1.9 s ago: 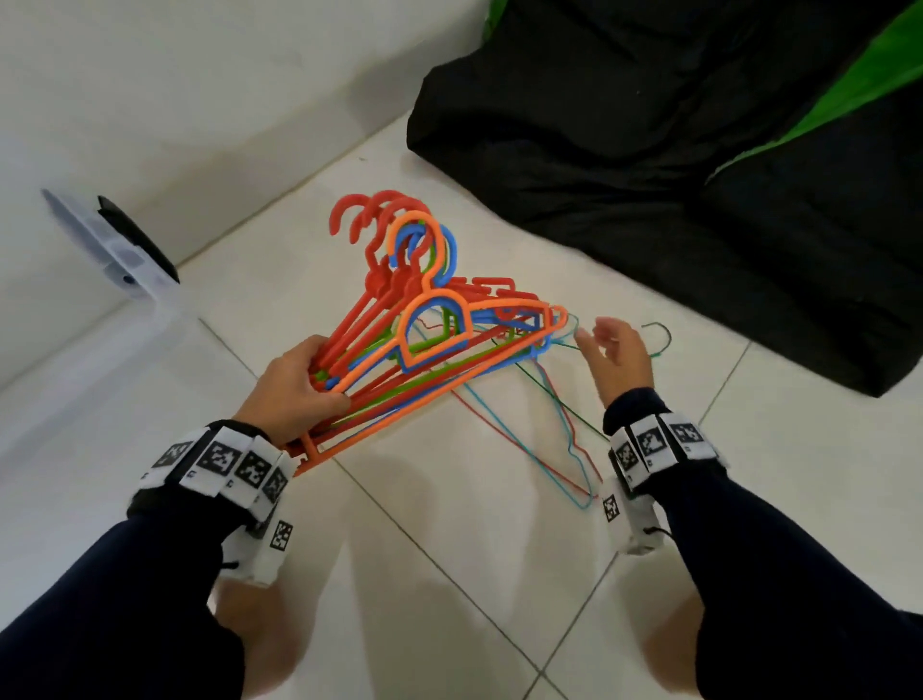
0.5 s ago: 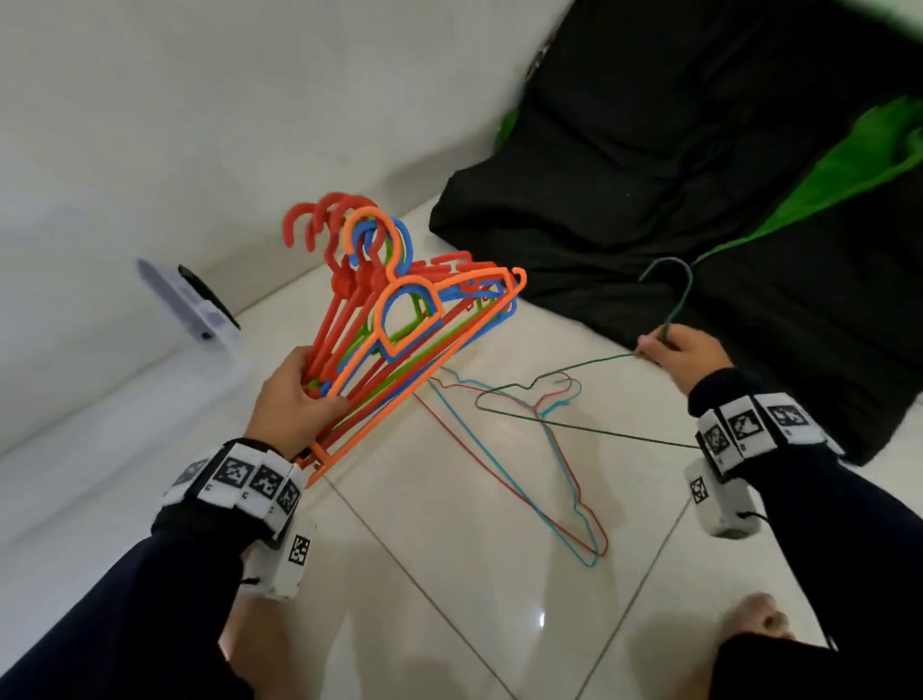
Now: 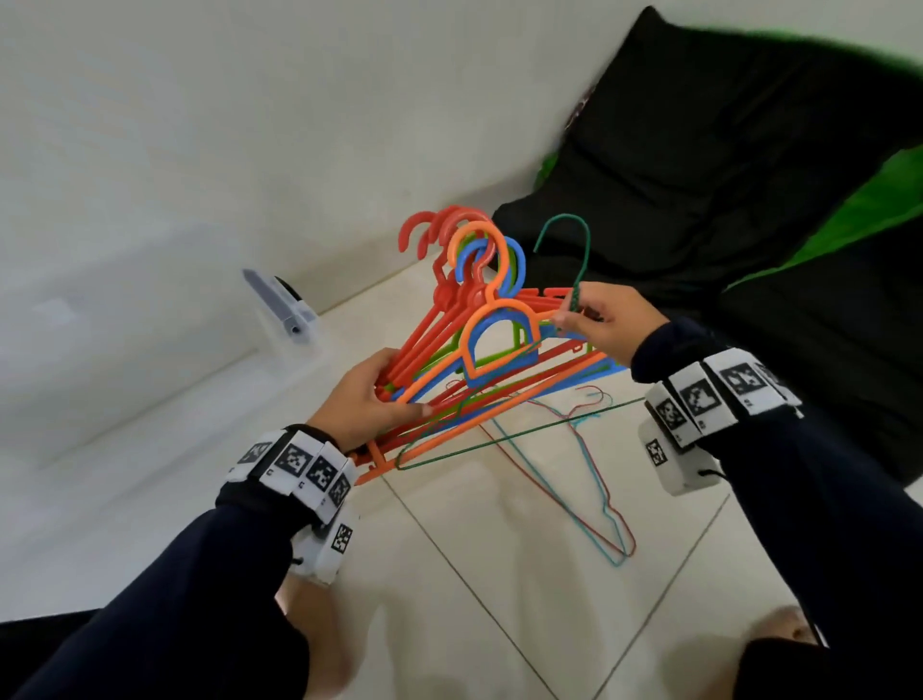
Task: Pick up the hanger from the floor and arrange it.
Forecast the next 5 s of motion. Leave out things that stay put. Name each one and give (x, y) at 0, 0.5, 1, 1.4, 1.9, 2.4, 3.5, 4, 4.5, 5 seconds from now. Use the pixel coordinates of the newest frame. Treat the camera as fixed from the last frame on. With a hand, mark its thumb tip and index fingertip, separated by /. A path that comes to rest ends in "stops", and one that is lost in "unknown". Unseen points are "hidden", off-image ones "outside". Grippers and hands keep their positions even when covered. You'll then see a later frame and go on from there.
bunch of colorful plastic hangers: (479, 351) (505, 373) (493, 387) (479, 387) (492, 370) (473, 352) (446, 308) (473, 343) (469, 300) (452, 312)
green wire hanger: (555, 368) (545, 382) (532, 389) (508, 380) (516, 372) (493, 351) (475, 300) (498, 339) (490, 298) (471, 309)
red wire hanger: (555, 455) (555, 455) (555, 455) (555, 455) (555, 455) (562, 431) (656, 449) (645, 426) (601, 360) (589, 378)
light blue wire hanger: (551, 458) (551, 458) (551, 458) (551, 458) (551, 458) (551, 458) (555, 516) (556, 494) (544, 399) (514, 488)
left hand: (436, 405)/(423, 362) (462, 420)/(450, 383) (460, 441)/(444, 395) (450, 443)/(437, 396) (458, 420)/(449, 381) (445, 402)/(436, 361) (415, 383)/(392, 322) (442, 401)/(424, 349) (445, 352)/(427, 309) (430, 365)/(410, 325)
right hand: (550, 313)/(560, 323) (534, 326)/(546, 340) (521, 334)/(532, 343) (499, 348)/(517, 358) (597, 441)/(607, 443) (588, 429)/(583, 429) (633, 393)/(626, 397) (629, 398)/(620, 400) (599, 363)/(588, 365) (586, 372)/(575, 375)

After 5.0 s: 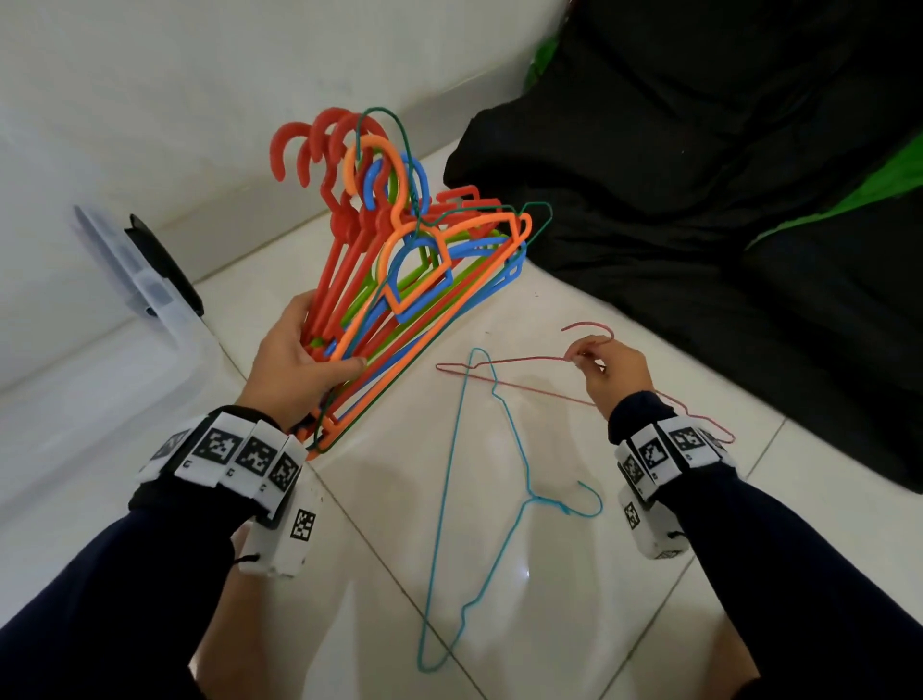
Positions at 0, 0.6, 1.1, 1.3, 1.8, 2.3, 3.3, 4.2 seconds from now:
bunch of colorful plastic hangers: (399, 281) (391, 278) (428, 306) (445, 323) (442, 337) (427, 334) (438, 329) (373, 170)
green wire hanger: (430, 274) (421, 273) (473, 292) (491, 317) (485, 322) (457, 304) (462, 304) (415, 106)
red wire hanger: (591, 385) (641, 352) (512, 336) (509, 364) (502, 375) (474, 368) (465, 349) (428, 224)
light blue wire hanger: (487, 502) (487, 502) (487, 502) (487, 502) (487, 502) (487, 502) (473, 494) (882, 354)
left hand: (367, 360)/(339, 298) (359, 355)/(330, 294) (365, 402)/(343, 301) (373, 425)/(357, 319) (375, 429)/(352, 330) (384, 441)/(355, 347) (402, 401)/(388, 348) (319, 334)/(261, 215)
right hand: (582, 358)/(567, 360) (641, 309)/(627, 311) (496, 257)/(485, 268) (499, 275)/(487, 280) (492, 265)/(478, 270) (466, 271)/(447, 272) (512, 496)/(512, 503) (763, 263)/(765, 301)

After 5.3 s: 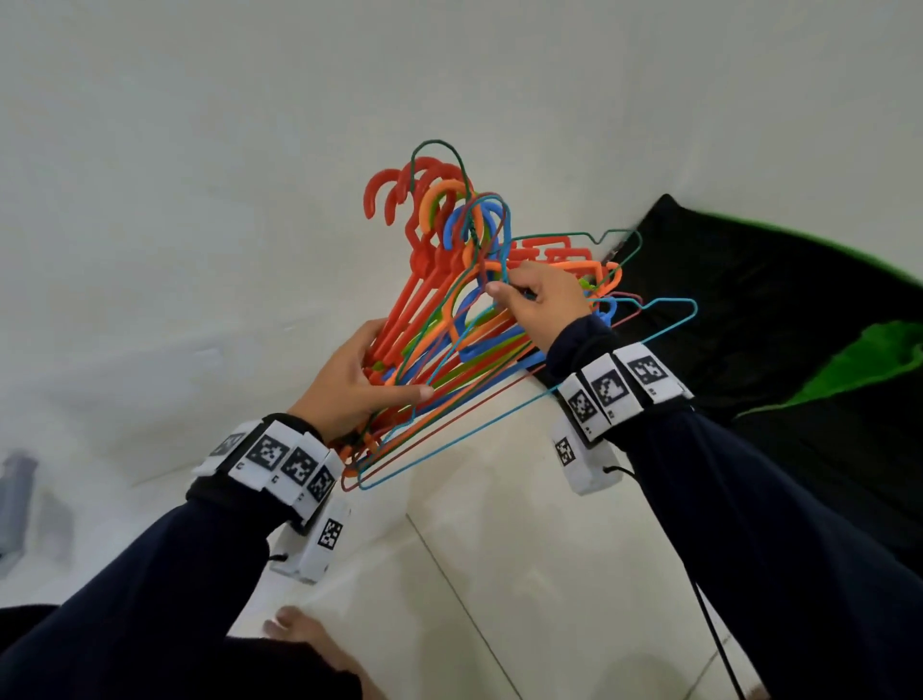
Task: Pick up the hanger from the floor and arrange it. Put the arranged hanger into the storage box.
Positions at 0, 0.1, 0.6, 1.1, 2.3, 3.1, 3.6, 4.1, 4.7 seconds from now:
bunch of colorful plastic hangers: (469, 320) (448, 319) (258, 261) outside (203, 375) (264, 517) (268, 530) (268, 541) (271, 550)
green wire hanger: (487, 289) (474, 283) (338, 231) (75, 135) (209, 367) (259, 495) (267, 513) (267, 523) (269, 535)
red wire hanger: (493, 339) (480, 332) (351, 288) (135, 223) hidden hidden hidden hidden hidden
light blue wire hanger: (512, 354) (496, 349) (347, 303) (127, 230) hidden hidden hidden hidden hidden
left hand: (433, 389)/(415, 330) (422, 391)/(402, 328) (281, 369)/(254, 296) (5, 351)/outside (180, 435)/(158, 392) (227, 517)/(209, 521) (212, 460)/(207, 484) (212, 475)/(221, 495) (238, 513)/(245, 517)
right hand: (487, 280)/(498, 310) (471, 272)/(478, 305) (320, 241)/(350, 259) (166, 186)/(201, 55) (222, 372)/(235, 335) (270, 488)/(299, 485) (246, 472)/(266, 466) (245, 475)/(261, 488) (287, 505)/(297, 510)

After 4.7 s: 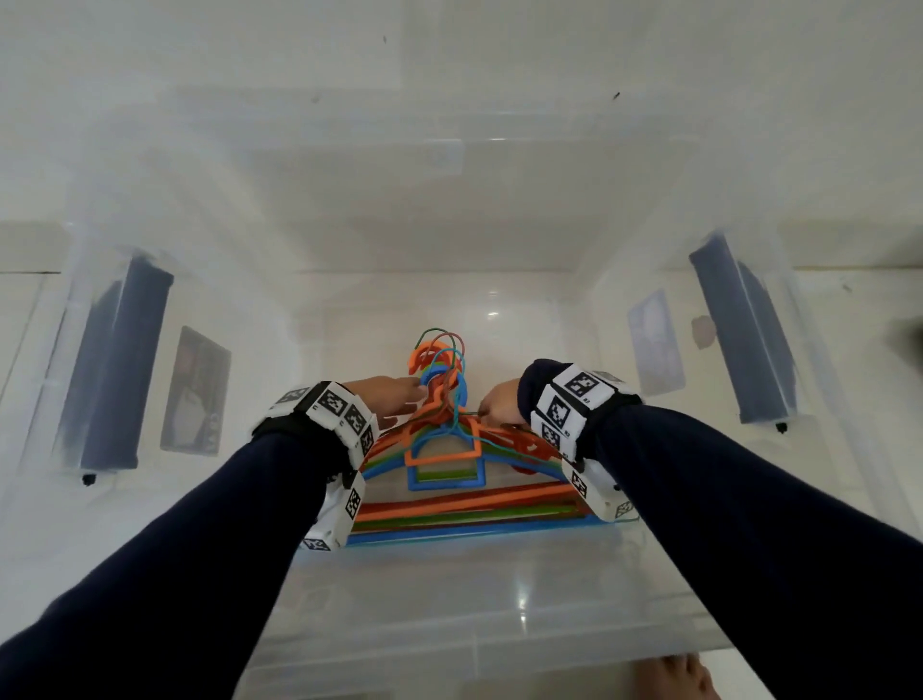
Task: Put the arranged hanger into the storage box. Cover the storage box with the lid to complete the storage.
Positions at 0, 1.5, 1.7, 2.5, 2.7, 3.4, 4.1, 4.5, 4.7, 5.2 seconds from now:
bunch of colorful plastic hangers: (447, 462) (444, 443) stops
clear plastic box lid: hidden outside outside (10, 633) (8, 650) hidden (324, 522) (438, 388) (442, 364) (447, 360)
right hand: (485, 419)/(491, 419) outside unknown

